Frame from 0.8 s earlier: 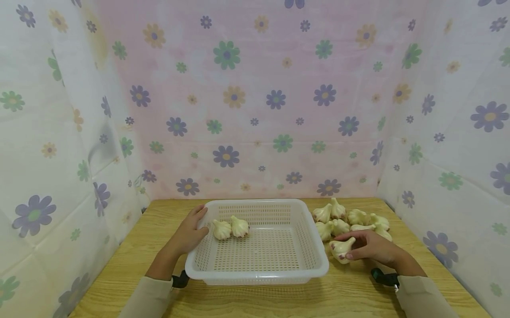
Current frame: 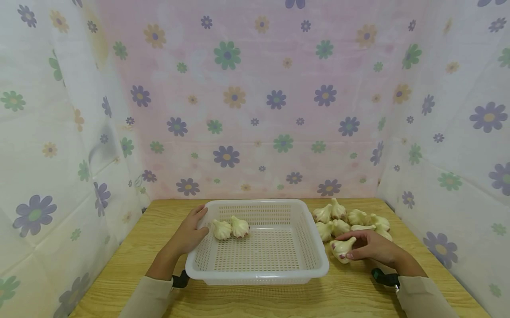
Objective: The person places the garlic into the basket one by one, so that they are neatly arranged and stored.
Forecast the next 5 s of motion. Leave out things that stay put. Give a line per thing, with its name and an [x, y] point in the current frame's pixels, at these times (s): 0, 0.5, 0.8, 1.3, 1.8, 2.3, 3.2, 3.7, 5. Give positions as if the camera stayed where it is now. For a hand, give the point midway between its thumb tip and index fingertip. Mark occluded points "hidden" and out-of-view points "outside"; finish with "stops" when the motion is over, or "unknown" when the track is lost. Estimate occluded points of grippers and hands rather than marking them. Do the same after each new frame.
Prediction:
white garlic bulb: [341, 251] [342, 251] [343, 248] [343, 239] [342, 229] [327, 212] [291, 198] [278, 203] [265, 225]
right hand: [349, 247] [349, 246] [350, 245] [350, 238] [348, 228] [333, 214] [294, 200] [283, 206] [269, 224]

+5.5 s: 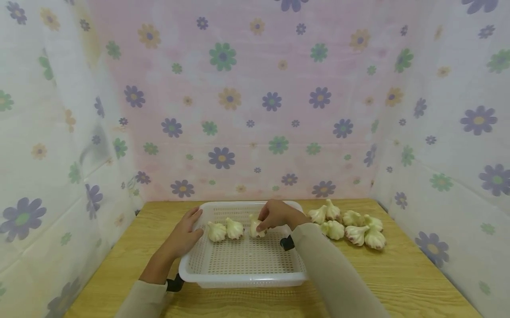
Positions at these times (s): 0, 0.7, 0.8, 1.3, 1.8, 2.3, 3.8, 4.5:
right hand: [262, 228] [261, 226] [261, 226] [260, 226] [259, 226] [260, 222] [312, 210] [352, 213]

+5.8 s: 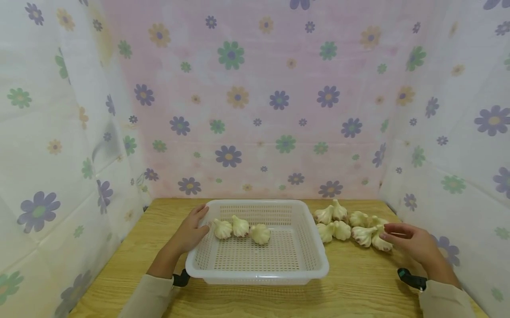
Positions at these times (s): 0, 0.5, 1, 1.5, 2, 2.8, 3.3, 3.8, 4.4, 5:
white garlic bulb: [382, 240] [382, 240] [382, 240] [382, 240] [385, 238] [388, 223] [377, 219] [344, 201] [303, 199] [281, 210]
right hand: [389, 232] [389, 236] [392, 236] [391, 238] [394, 235] [400, 217] [386, 212] [354, 197] [310, 194] [286, 206]

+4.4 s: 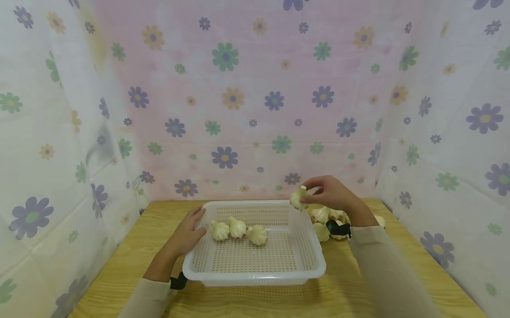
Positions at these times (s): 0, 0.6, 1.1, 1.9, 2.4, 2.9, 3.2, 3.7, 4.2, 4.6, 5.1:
white garlic bulb: [299, 200] [278, 210] [272, 220] [272, 228] [273, 231] stops
right hand: [306, 194] [283, 206] [277, 216] [276, 224] [276, 226] [273, 225] [273, 225] [274, 219] [282, 210] [299, 206] [330, 206]

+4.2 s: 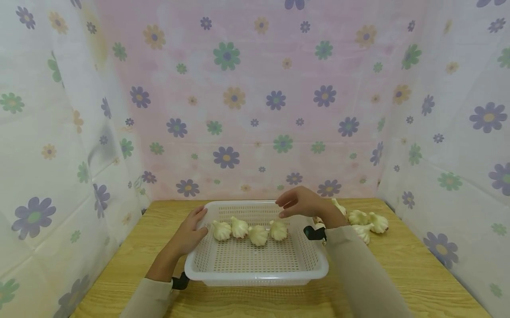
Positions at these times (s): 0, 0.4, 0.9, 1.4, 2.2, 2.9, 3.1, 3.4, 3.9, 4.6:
right hand: [284, 210] [301, 206] [332, 206] [359, 212] [380, 221] [380, 228] [377, 229] [376, 229] [367, 235] [365, 237]

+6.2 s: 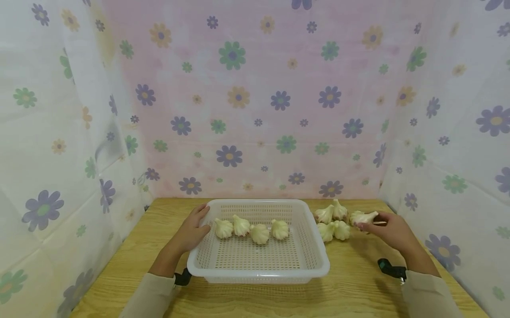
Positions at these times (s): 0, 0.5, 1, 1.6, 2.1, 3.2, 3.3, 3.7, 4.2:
white garlic bulb: [363, 221] [356, 213] [336, 200] [304, 198] [282, 204] [241, 219] [238, 220] [229, 228] [222, 238]
right hand: [368, 226] [359, 214] [341, 199] [306, 201] [283, 205] [241, 219] [239, 221] [232, 228] [227, 238]

